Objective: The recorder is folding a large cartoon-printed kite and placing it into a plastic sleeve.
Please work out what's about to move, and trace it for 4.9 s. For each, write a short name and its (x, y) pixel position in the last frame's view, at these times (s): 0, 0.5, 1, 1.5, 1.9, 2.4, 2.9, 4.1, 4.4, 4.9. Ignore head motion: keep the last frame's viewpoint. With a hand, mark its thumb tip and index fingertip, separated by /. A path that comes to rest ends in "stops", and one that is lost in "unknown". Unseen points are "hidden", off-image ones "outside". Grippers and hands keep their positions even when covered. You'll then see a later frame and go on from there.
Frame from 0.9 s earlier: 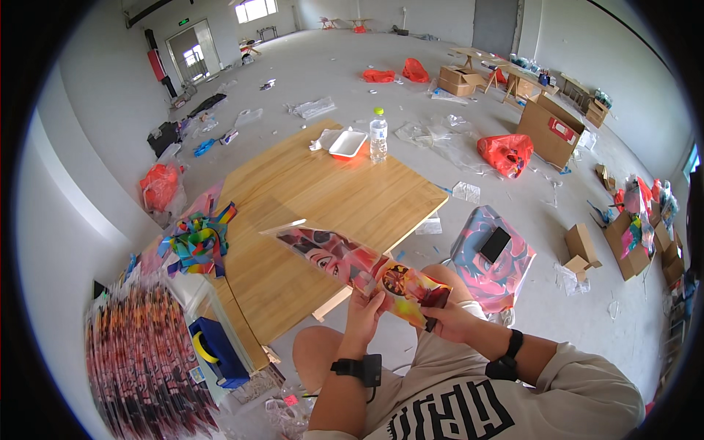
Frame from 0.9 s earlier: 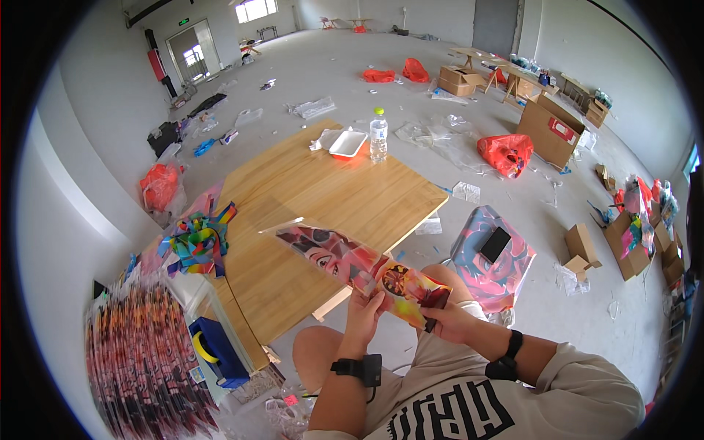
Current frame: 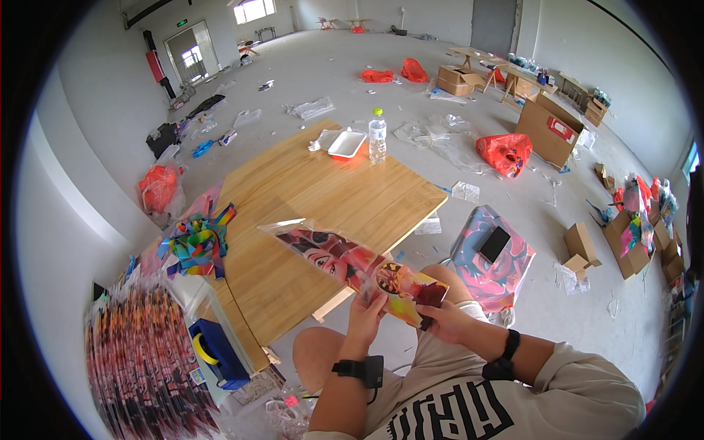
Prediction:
cartoon-printed folded kite in clear plastic sleeve: (360, 271) (362, 270) (363, 274) (352, 270) (352, 266) (349, 265) (351, 263) (350, 267) (348, 266) (343, 265)
left hand: (383, 295)/(379, 282) (379, 291)/(384, 283) (380, 294)/(380, 287) (377, 294)/(378, 280) (379, 293)/(382, 279) (372, 292)/(379, 282) (372, 293)/(382, 284) (371, 288)/(375, 276) stops
right hand: (421, 305)/(413, 297) (429, 288)/(418, 285) (433, 283)/(428, 274) (400, 320)/(393, 296) (394, 314)/(388, 289) (401, 325)/(387, 297) (414, 317)/(397, 307) (425, 303)/(425, 290) (407, 310)/(403, 310) (404, 315)/(400, 312)

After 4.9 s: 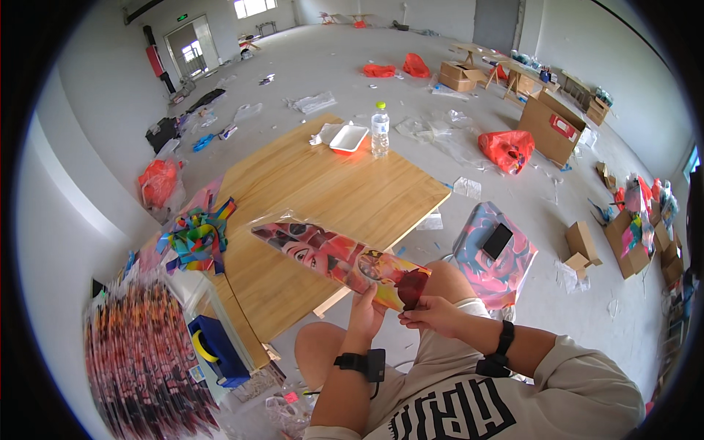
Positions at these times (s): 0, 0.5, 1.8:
right hand: (406, 312)/(402, 309) (417, 279)/(410, 275) (410, 279)/(404, 276)

